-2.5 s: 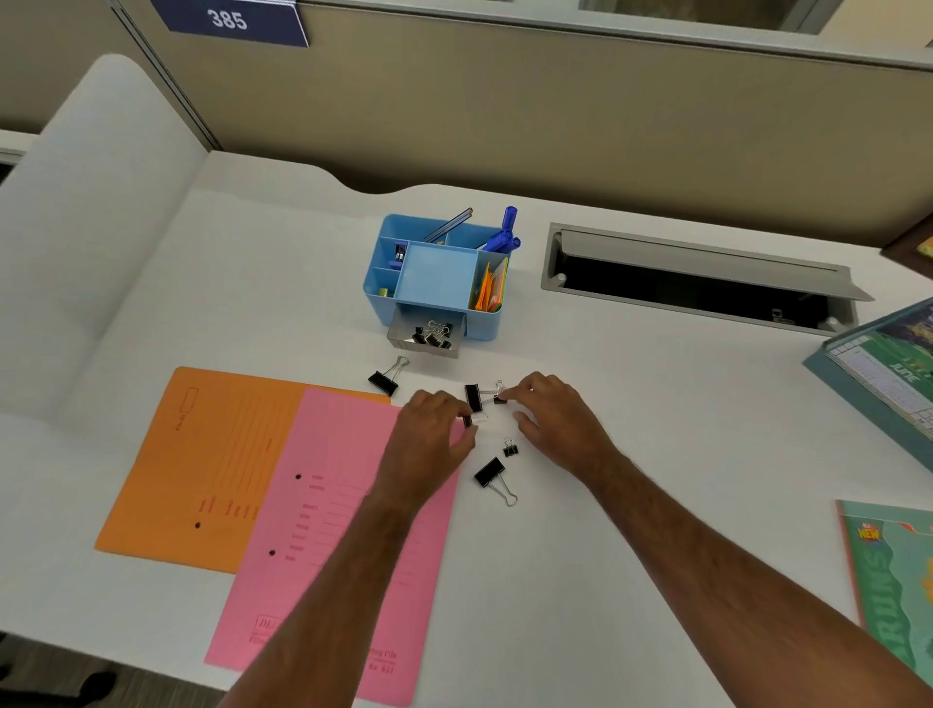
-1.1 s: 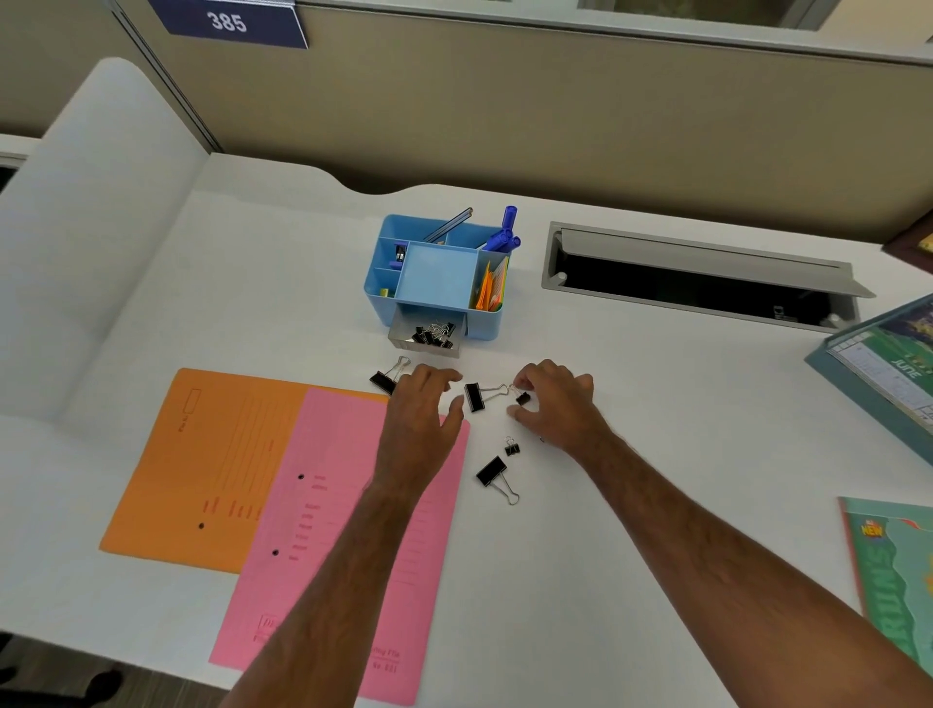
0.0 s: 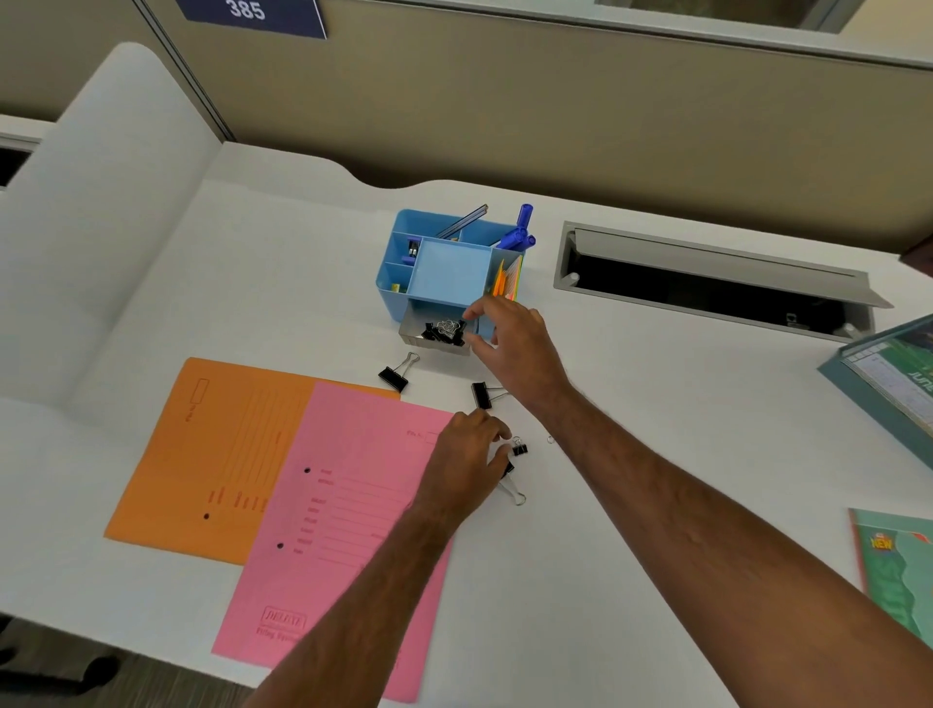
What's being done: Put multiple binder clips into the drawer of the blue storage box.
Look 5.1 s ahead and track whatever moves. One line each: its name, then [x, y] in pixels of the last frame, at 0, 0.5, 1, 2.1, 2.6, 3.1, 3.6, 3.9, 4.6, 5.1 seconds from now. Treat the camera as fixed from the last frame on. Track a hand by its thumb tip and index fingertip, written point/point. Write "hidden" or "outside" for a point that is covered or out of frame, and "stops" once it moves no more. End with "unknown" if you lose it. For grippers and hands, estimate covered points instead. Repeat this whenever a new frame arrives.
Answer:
small black binder clip: hidden [567, 433] [567, 433] [569, 434] [568, 436] [487, 346] [454, 315] [454, 315] hidden hidden
left hand: [508, 441]/[505, 430] [524, 455]/[513, 434] [521, 438]/[520, 437] [425, 328]/[414, 310] [426, 370]/[411, 357] [417, 374]/[413, 357] [410, 361]/[412, 354] [402, 357]/[415, 350] [405, 333]/[423, 335] [416, 308]/[424, 307]
right hand: [467, 338]/[472, 319] [556, 392]/[557, 382] [583, 405]/[582, 395] [565, 447]/[564, 428] [561, 447]/[567, 436] [481, 353]/[492, 340] [456, 337]/[465, 326] [458, 368]/[454, 364] [459, 342]/[450, 339] [467, 322]/[465, 312]

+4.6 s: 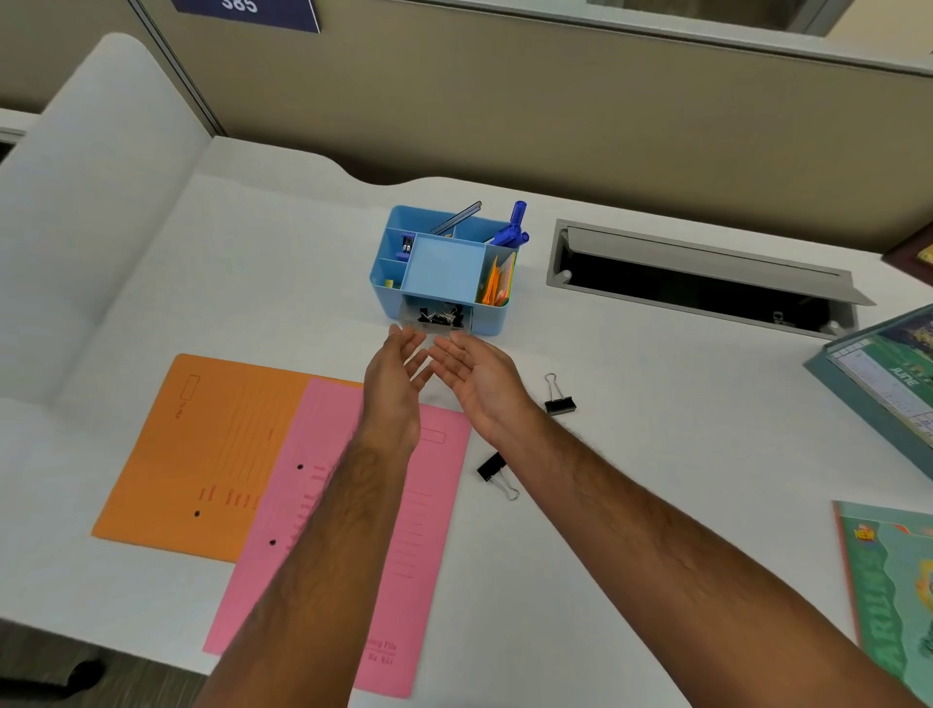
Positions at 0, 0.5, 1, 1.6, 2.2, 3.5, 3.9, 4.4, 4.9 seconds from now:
translucent grey drawer: hidden hidden [436, 317] [436, 317] [435, 314] [431, 331] stops
left hand: [399, 329]/[417, 331] [410, 303]/[418, 303] [410, 300]/[409, 297] [408, 303]/[405, 302] [416, 312]/[426, 326] [418, 337]/[426, 342] [420, 343]/[427, 346] [402, 374]/[381, 350] [397, 388]/[376, 364]
right hand: [453, 337]/[444, 335] [461, 318]/[459, 308] [457, 305]/[450, 280] [461, 310]/[446, 272] [477, 306]/[445, 271] [486, 297]/[458, 280] [483, 301]/[453, 281] [462, 316]/[446, 280] [473, 332]/[461, 289]

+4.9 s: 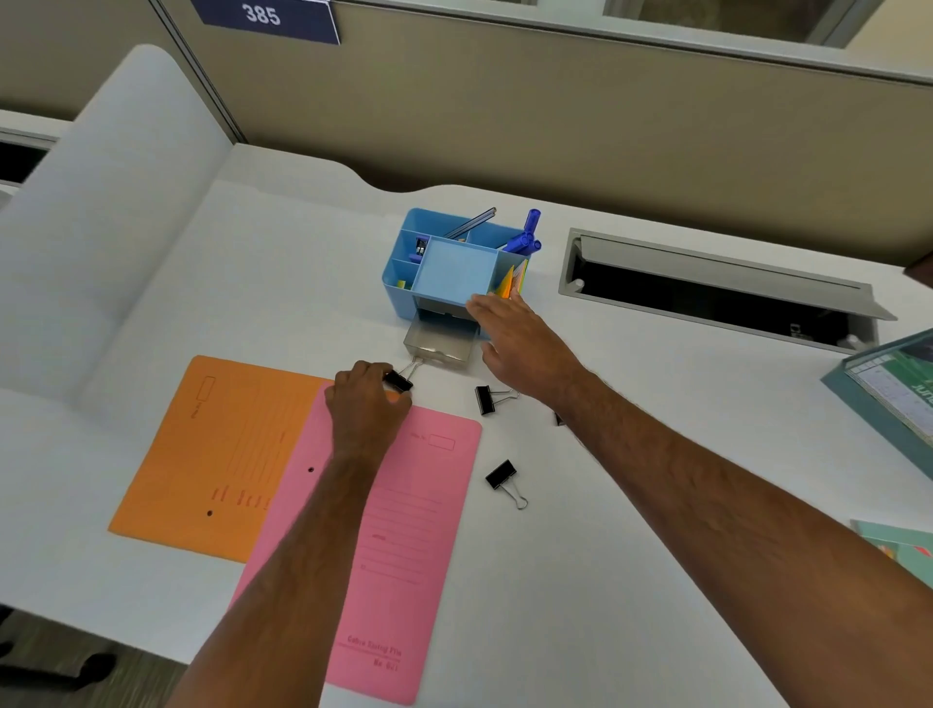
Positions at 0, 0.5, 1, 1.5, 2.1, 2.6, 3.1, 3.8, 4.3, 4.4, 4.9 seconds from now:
large black binder clip: [398, 381] [401, 372] [424, 334] [430, 342] stops
large black binder clip: [487, 400] [487, 400] [487, 400] [486, 399] [462, 362] [433, 335] stops
large black binder clip: [558, 419] [558, 419] [558, 419] [558, 419] hidden hidden hidden [574, 417] [532, 383] [510, 369] [459, 344]
left hand: [408, 394]/[388, 370] [407, 389]/[403, 361] [432, 347]/[415, 320] [434, 352]/[412, 320] [438, 393]/[418, 371] [437, 404]/[416, 382] [461, 417]/[447, 393] [509, 469]/[498, 452] [497, 465]/[491, 448] stops
right hand: [484, 340]/[473, 297] [480, 337]/[467, 298] [496, 390]/[480, 367] [488, 415]/[484, 380] [469, 375]/[467, 342] [441, 354]/[429, 323] [512, 371]/[505, 355] [558, 429]/[585, 409] [519, 396]/[538, 372] [499, 383]/[517, 360] [445, 347]/[472, 335]

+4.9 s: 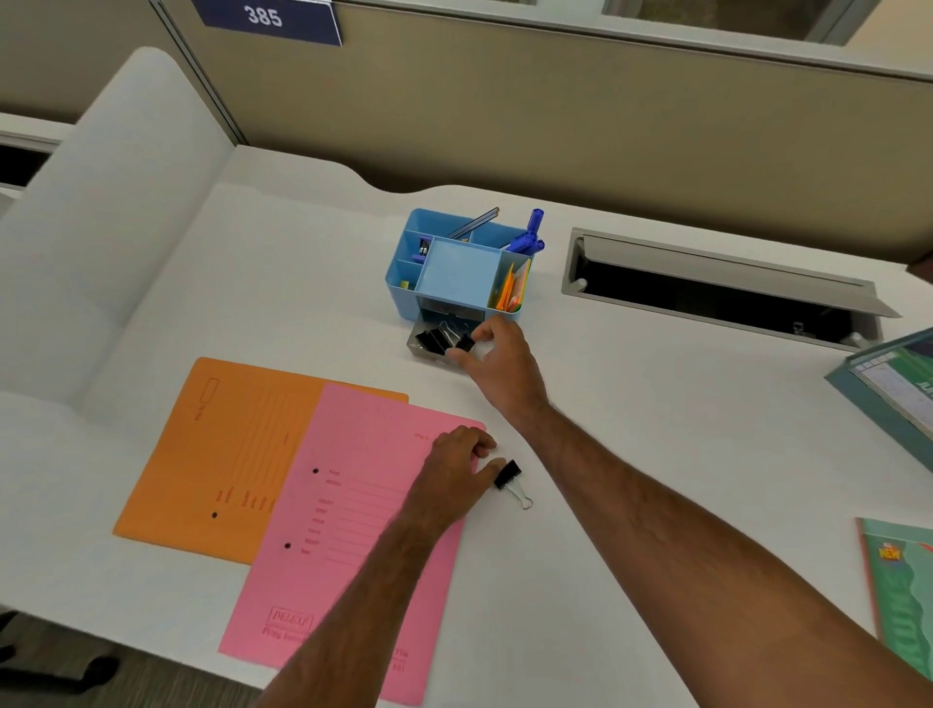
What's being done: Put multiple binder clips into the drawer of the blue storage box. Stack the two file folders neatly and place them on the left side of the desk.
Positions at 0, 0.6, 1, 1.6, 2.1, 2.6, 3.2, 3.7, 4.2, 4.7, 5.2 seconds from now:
translucent grey drawer: [440, 343] [440, 343] [440, 343] [440, 343] [440, 343] [444, 341] [451, 325] stops
large black binder clip: [507, 474] [507, 474] [506, 470] [430, 339] [434, 340] [434, 340] hidden hidden hidden hidden hidden
left hand: [503, 459]/[493, 442] [499, 496]/[525, 449] [504, 486]/[514, 455] [445, 347]/[424, 321] [435, 350]/[408, 332] [426, 349]/[428, 351] [433, 313]/[448, 325] [440, 296]/[449, 309] [434, 380]/[414, 360] [379, 518]/[316, 479] [358, 546]/[277, 510]
right hand: [449, 347]/[476, 335] [521, 381]/[529, 372] [547, 405]/[552, 388] [553, 414]/[555, 388] [541, 398]/[545, 372] [482, 308]/[470, 272] [493, 322]/[465, 286] [494, 325]/[468, 287] [515, 367]/[491, 329] [505, 532]/[496, 482] [490, 603]/[495, 516]

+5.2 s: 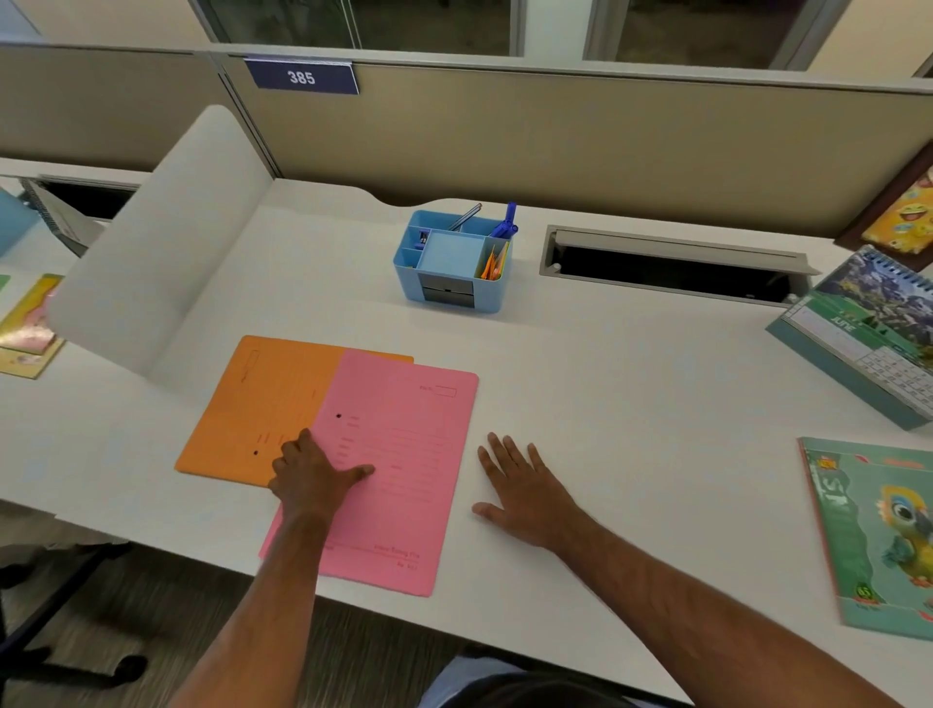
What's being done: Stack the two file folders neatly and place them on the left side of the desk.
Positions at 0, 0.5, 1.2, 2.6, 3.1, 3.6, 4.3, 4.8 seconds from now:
pink file folder: [379, 467] [456, 446] [613, 397] [630, 447] [621, 448] [617, 446] [632, 441] [738, 432]
orange file folder: [271, 410] [271, 410] [271, 410] [271, 410] [302, 412] [308, 405] [454, 385] [598, 417]
left hand: [372, 471]/[307, 443] [412, 435]/[397, 424] [539, 397]/[529, 370] [362, 475]/[332, 496] [283, 509]/[312, 510] [340, 466]/[302, 487] [429, 458]/[409, 420] [533, 466]/[521, 427]
right hand: [479, 499]/[486, 444] [507, 462]/[518, 434] [688, 419]/[696, 394] [682, 479]/[682, 459] [672, 478]/[672, 459] [670, 473]/[669, 455] [681, 463]/[682, 439] [715, 449]/[707, 427]

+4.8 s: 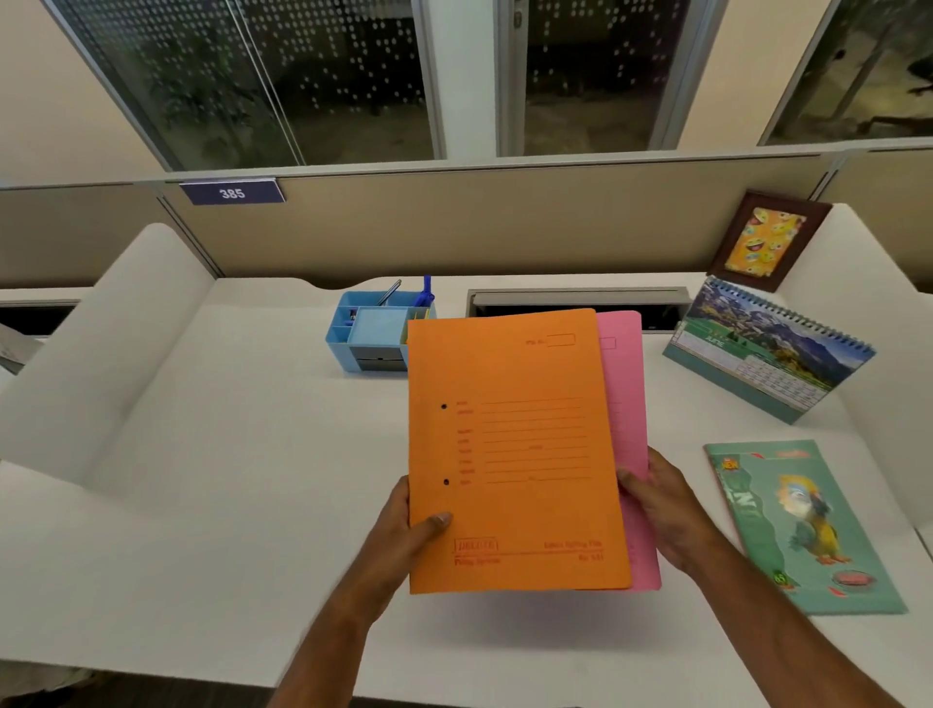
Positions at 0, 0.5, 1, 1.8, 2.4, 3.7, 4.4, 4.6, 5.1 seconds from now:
pink file folder: [627, 445] [664, 401] [559, 376] [471, 345] hidden hidden hidden hidden hidden
orange file folder: [513, 453] [551, 423] [561, 453] [545, 431] [396, 445] [262, 476] [250, 478] stops
left hand: [449, 505]/[439, 471] [495, 462]/[482, 430] [501, 451]/[493, 432] [495, 461]/[486, 439] [355, 462]/[335, 440] [213, 495]/[181, 469] [276, 483]/[255, 450] [331, 482]/[316, 453] [451, 491]/[429, 457]
right hand: [607, 463]/[601, 445] [658, 429]/[628, 421] [621, 467]/[632, 435] [594, 464]/[608, 440] [467, 485]/[467, 452] [293, 526]/[313, 471] [401, 501]/[424, 455] [451, 494]/[475, 455] [561, 514]/[579, 478]

